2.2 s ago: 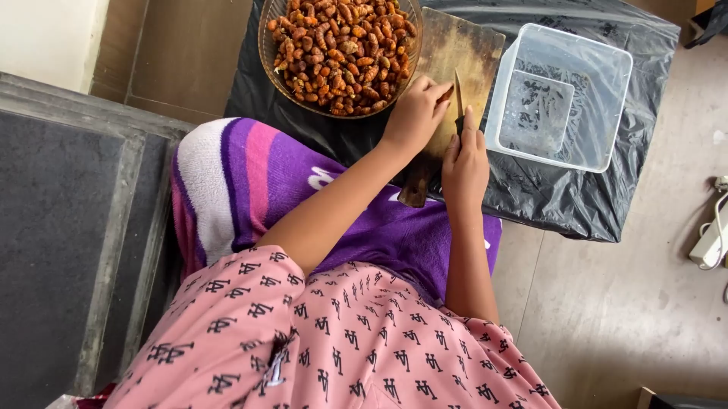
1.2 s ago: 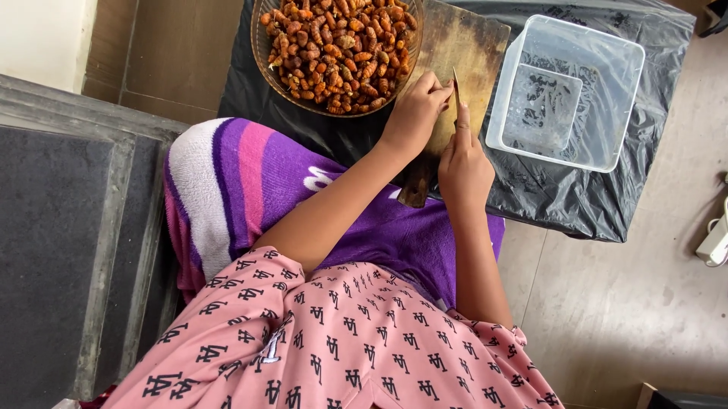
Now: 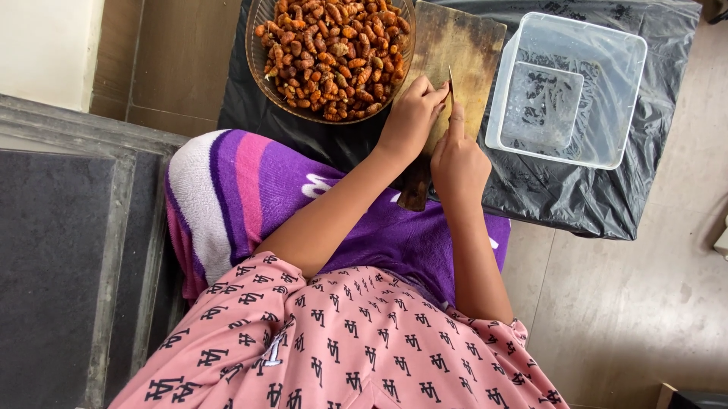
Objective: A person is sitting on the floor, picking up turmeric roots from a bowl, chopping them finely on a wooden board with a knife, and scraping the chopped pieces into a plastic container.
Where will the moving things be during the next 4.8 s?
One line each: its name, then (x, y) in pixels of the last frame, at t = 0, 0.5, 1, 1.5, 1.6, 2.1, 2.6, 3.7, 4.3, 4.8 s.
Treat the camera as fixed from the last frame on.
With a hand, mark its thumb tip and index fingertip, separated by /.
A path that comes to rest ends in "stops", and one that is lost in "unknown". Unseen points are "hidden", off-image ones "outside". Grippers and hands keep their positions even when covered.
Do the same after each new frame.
small knife with black handle: (453, 98) (452, 116) (452, 112) (450, 101) (449, 101) (445, 109) (448, 113) (447, 120) (447, 117) (447, 112)
right hand: (449, 134)/(460, 102) (451, 154)/(461, 125) (451, 148)/(461, 116) (446, 142)/(460, 104) (445, 139)/(459, 103) (444, 143)/(454, 114) (448, 151)/(458, 116) (447, 157)/(457, 124) (444, 153)/(458, 120) (443, 152)/(457, 119)

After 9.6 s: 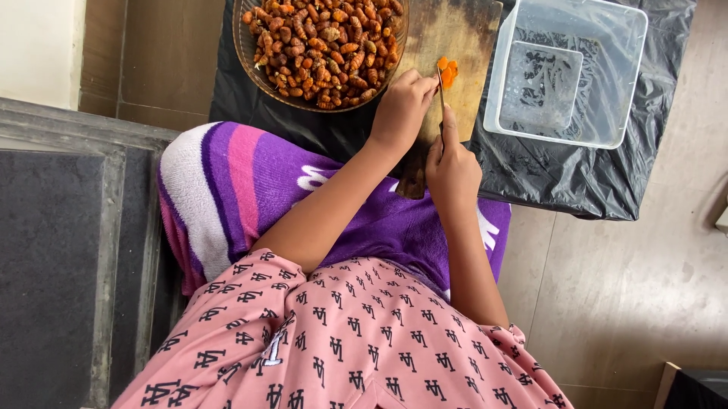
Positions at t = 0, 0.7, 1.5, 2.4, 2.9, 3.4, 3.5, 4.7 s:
small knife with black handle: (442, 101) (447, 106) (442, 94) (441, 101) (441, 117) (442, 109) stops
left hand: (431, 92)/(433, 85) (434, 90)/(430, 89) (433, 91)/(433, 88) (430, 92)/(428, 93) (433, 91)/(427, 94) stops
right hand: (442, 143)/(452, 106) (446, 147)/(457, 112) (440, 133)/(450, 97) (440, 146)/(452, 107) (444, 155)/(451, 125) (443, 152)/(452, 114) stops

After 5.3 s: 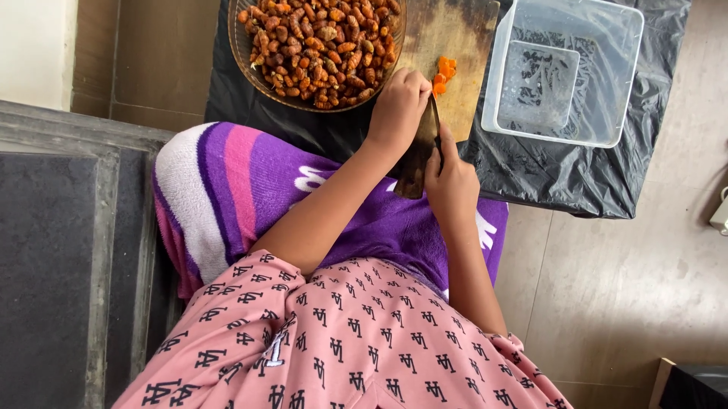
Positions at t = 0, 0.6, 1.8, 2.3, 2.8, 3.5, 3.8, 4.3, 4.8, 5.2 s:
small knife with black handle: (437, 120) (435, 110) (434, 108) (436, 124) (471, 111) stops
pile of orange turmeric slices: (444, 73) (444, 73) (444, 73) (444, 73) (447, 73) (457, 56) stops
turmeric root: hidden hidden hidden hidden hidden hidden hidden hidden (367, 11) (400, 46)
left hand: (426, 92)/(419, 96) (422, 93)/(420, 94) (421, 94)/(419, 95) (422, 91)/(418, 94) (438, 102)/(448, 45) (450, 30)/(465, 9) (350, 16)/(360, 16) (352, 10)/(358, 12) (370, 8)/(364, 3) (435, 87)/(436, 90)
right hand: (437, 156)/(446, 126) (436, 147)/(444, 114) (436, 149)/(443, 115) (438, 158)/(445, 129) (465, 142)/(476, 124) stops

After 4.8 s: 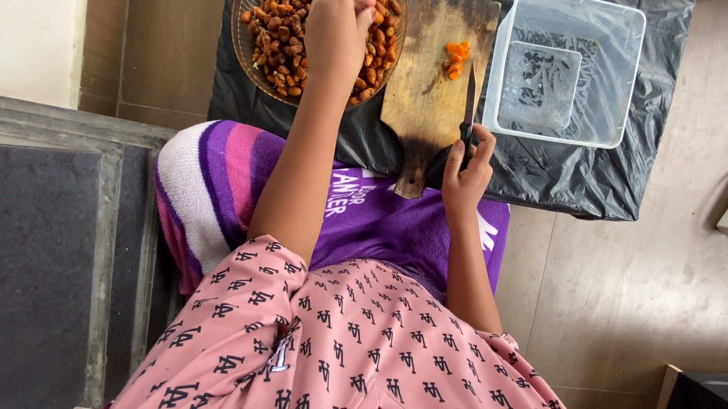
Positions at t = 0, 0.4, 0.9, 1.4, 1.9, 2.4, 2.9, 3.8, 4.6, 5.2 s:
small knife with black handle: (469, 114) (468, 110) (449, 111) (445, 104) (442, 103) (442, 110) (442, 103) (444, 108) (443, 106) (452, 109)
turmeric root: (370, 11) (402, 47) (435, 84) (435, 76) (436, 72) stops
left hand: (372, 9)/(367, 4) (436, 88)/(437, 91) (426, 90)/(429, 75) (430, 85)/(435, 71) (432, 81)/(435, 75) stops
right hand: (462, 145)/(472, 127) (461, 143)/(473, 125) (449, 143)/(458, 113) (444, 139)/(456, 107) (438, 143)/(451, 107) (440, 148)/(453, 118) (438, 145)/(452, 110) (442, 143)/(454, 111) (441, 141)/(453, 110) (451, 139)/(462, 107)

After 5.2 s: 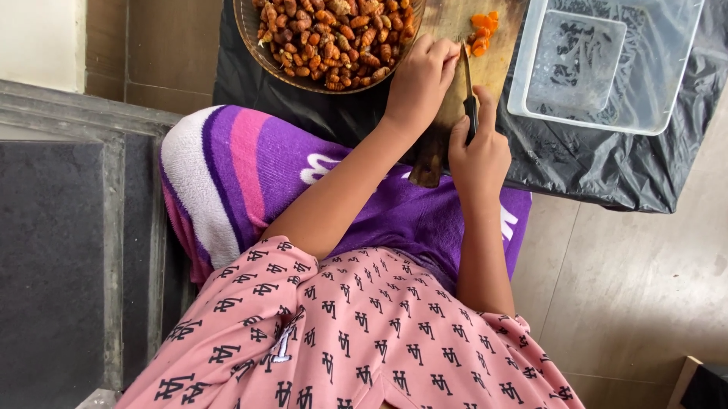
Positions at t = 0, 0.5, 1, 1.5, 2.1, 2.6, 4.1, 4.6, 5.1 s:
small knife with black handle: (470, 91) (465, 87) (464, 81) (461, 69) (463, 68) (462, 70) (458, 72) (457, 79) (460, 89)
right hand: (468, 124)/(481, 89) (465, 121)/(478, 88) (462, 119)/(474, 85) (458, 110)/(474, 77) (459, 110)/(474, 78) (459, 109)/(473, 77) (452, 111)/(465, 78) (452, 119)/(463, 86) (459, 126)/(469, 91)

